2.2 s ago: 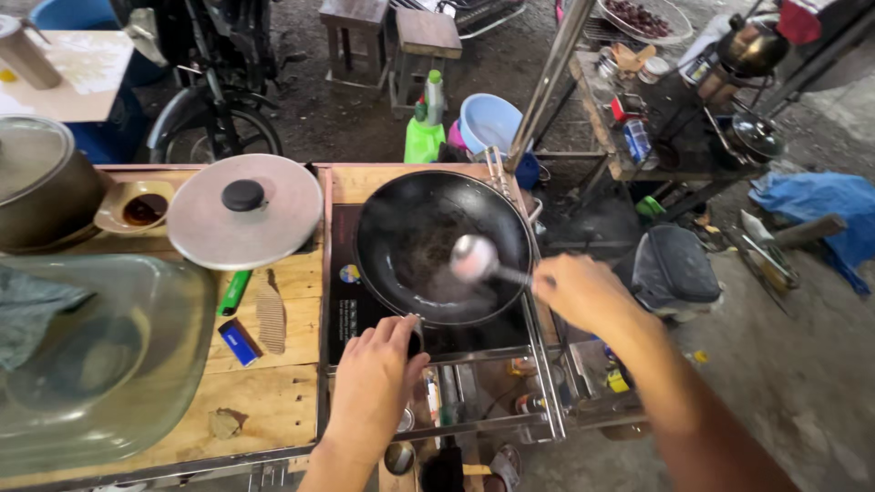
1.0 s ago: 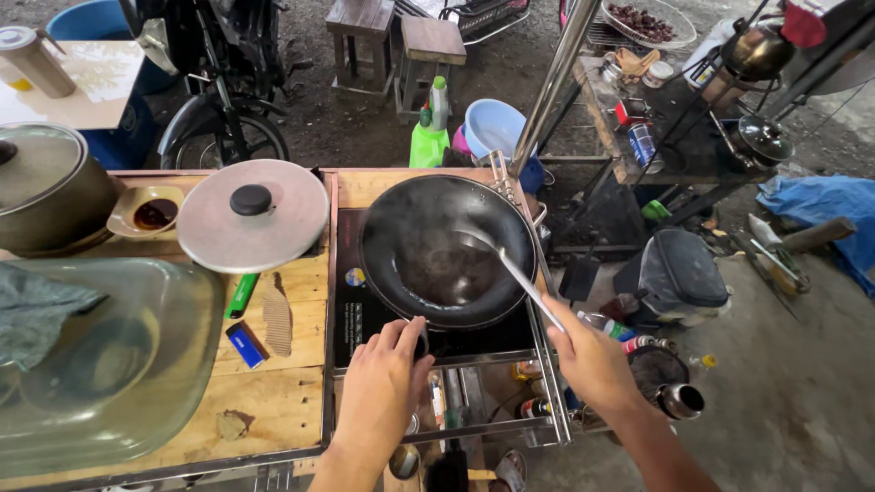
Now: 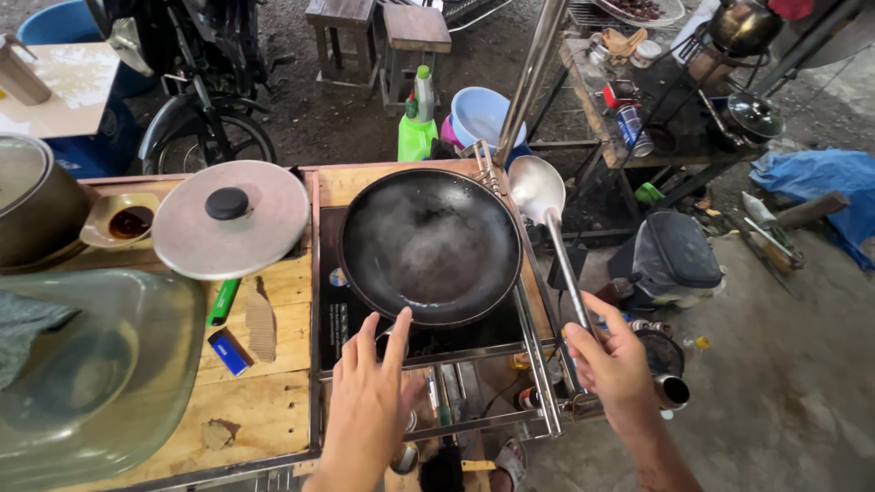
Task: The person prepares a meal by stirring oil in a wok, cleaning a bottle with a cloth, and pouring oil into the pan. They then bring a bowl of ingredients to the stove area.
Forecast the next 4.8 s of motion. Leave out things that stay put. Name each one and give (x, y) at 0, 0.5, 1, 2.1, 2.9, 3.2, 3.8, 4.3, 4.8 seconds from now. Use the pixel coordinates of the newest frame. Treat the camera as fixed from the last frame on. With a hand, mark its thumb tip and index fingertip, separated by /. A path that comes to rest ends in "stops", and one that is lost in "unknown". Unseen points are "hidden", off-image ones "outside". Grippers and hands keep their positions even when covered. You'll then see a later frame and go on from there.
long metal ladle: (559, 246) (537, 267) (529, 269) (525, 259) (492, 274) (495, 277) (501, 279) (514, 270) (608, 206)
left hand: (419, 380)/(404, 307) (412, 371)/(397, 318) (407, 365)/(404, 320) stops
right hand: (572, 334)/(574, 297) (558, 340)/(557, 307) (551, 336)/(554, 302) (544, 332)/(554, 313) (523, 338)/(521, 320) (526, 339)/(524, 319) (529, 340)/(531, 315) (541, 330)/(549, 309) (640, 276)/(642, 251)

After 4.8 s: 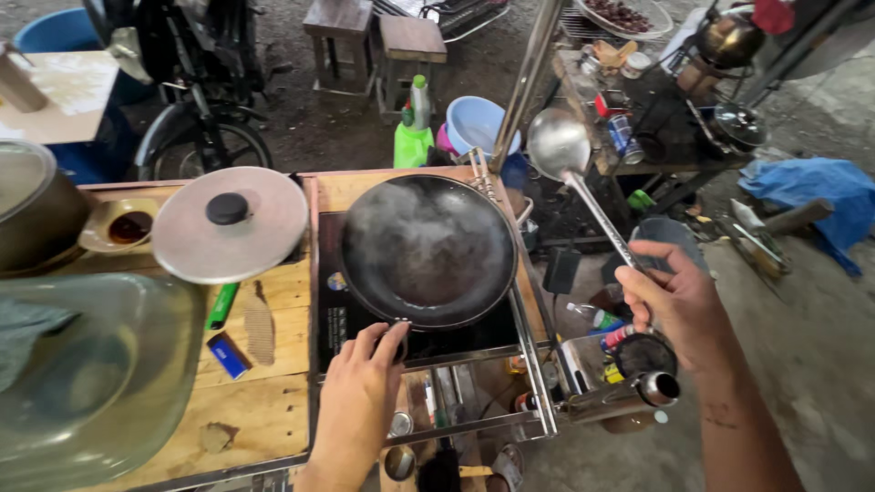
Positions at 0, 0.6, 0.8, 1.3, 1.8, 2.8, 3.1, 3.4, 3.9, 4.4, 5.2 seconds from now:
long metal ladle: (595, 209) (576, 231) (572, 232) (538, 247) (486, 312) (445, 271) (508, 261) (476, 250) (501, 210) (491, 232) (435, 273)
right hand: (626, 276)/(628, 251) (592, 291)/(598, 272) (591, 293)/(596, 275) (572, 307)/(568, 287) (553, 349)/(536, 325) (477, 295)/(475, 284) (538, 279)/(539, 275) (498, 268)/(499, 256) (540, 241)/(520, 224) (531, 257)/(519, 234) (481, 290)/(473, 279)

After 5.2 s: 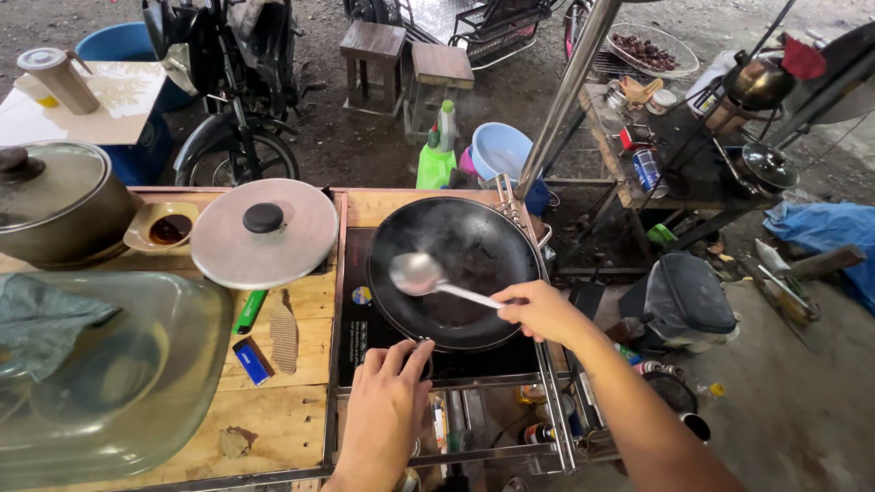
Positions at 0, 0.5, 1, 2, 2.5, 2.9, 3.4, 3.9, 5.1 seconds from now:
long metal ladle: (462, 292) (534, 285) (543, 306) (526, 313) (467, 293) (467, 315) (492, 302) (535, 297) (491, 293)
right hand: (507, 313)/(498, 302) (558, 318)/(553, 301) (609, 318)/(596, 304) (569, 316)/(564, 310) (504, 308)/(503, 302) (510, 331)/(507, 324) (532, 325)/(532, 322) (556, 329)/(554, 291) (535, 311)/(527, 297)

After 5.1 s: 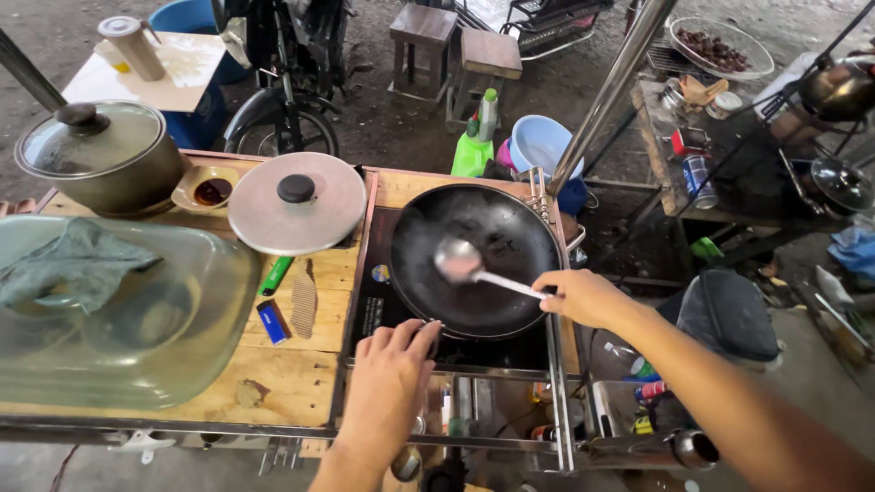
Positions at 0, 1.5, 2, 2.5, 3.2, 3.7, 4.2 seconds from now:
long metal ladle: (502, 282) (537, 278) stops
cooking oil bottle with yellow cap: hidden (564, 383) (564, 383) (564, 383) (579, 378) (695, 315) outside
left hand: (429, 365)/(435, 323) (776, 423)/(780, 375) (648, 383)/(635, 356) (611, 360)/(594, 337) (605, 371)/(591, 348) (698, 363)/(673, 318) outside/(869, 239)
right hand: (546, 306)/(540, 292) (727, 409)/(714, 371) (696, 371)/(682, 338) (609, 375)/(590, 357) (605, 369)/(601, 362) (757, 322)/(751, 304) outside

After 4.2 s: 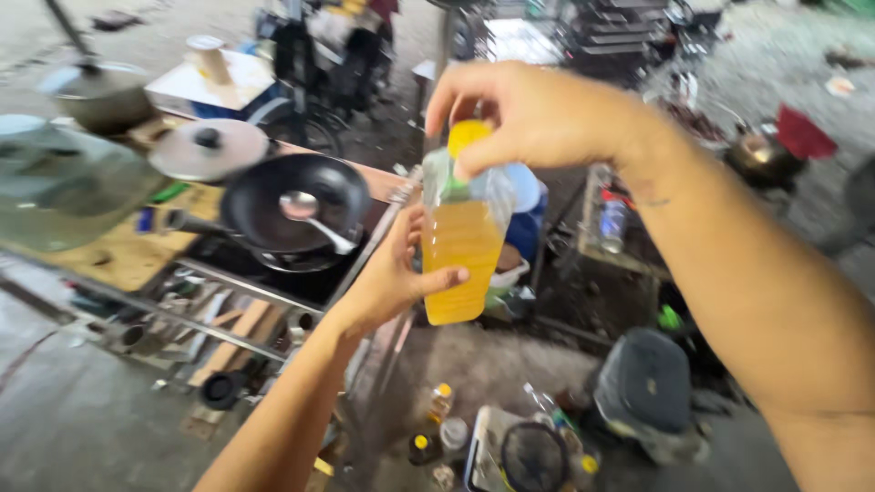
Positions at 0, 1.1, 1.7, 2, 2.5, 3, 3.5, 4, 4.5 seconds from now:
cooking oil bottle with yellow cap: (462, 235) (110, 204) (100, 211) (129, 221) (102, 212) stops
grey-green cloth: hidden (39, 149) (39, 149) (39, 149) (39, 149) (39, 149) (39, 149) (39, 149) (18, 96)
left hand: (466, 278)/(440, 205) (145, 230)/(110, 202) (157, 243)/(120, 221) (160, 244)/(124, 226) (120, 265)/(50, 255) (141, 317)/(88, 298) (72, 256)/(31, 239) (129, 184)/(115, 153) (34, 97)/(49, 94)
right hand: (464, 176)/(436, 140) (77, 168)/(75, 156) (88, 185)/(64, 155) (163, 130)/(158, 100) (141, 192)/(120, 155) (190, 214)/(178, 203) (61, 193)/(41, 191) (60, 170)/(95, 163) (49, 101)/(94, 96)

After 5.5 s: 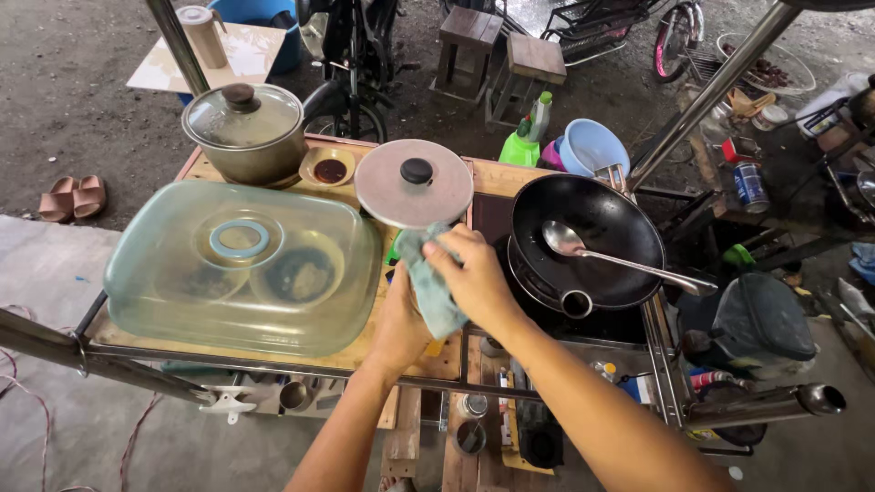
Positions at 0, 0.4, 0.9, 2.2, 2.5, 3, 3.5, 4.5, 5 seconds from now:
cooking oil bottle with yellow cap: (429, 321) (435, 296) (436, 300) (439, 306) (429, 300) (434, 300) (436, 307) (451, 305) (446, 316)
grey-green cloth: (432, 280) (473, 260) (466, 256) (469, 307) (461, 283) (459, 329) (454, 346) (419, 277) (269, 202)
left hand: (457, 312)/(422, 256) (459, 314)/(418, 247) (462, 317)/(413, 245) (455, 326)/(402, 269) (453, 334)/(408, 265) (444, 325)/(407, 261) (420, 359)/(394, 276) (405, 288)/(423, 277) (234, 216)/(242, 216)
right hand: (426, 254)/(428, 250) (478, 253)/(472, 235) (468, 262)/(454, 253) (473, 278)/(460, 261) (452, 248)/(437, 251) (487, 298)/(461, 287) (457, 342)/(467, 317) (432, 333)/(461, 287) (481, 408)/(477, 394)

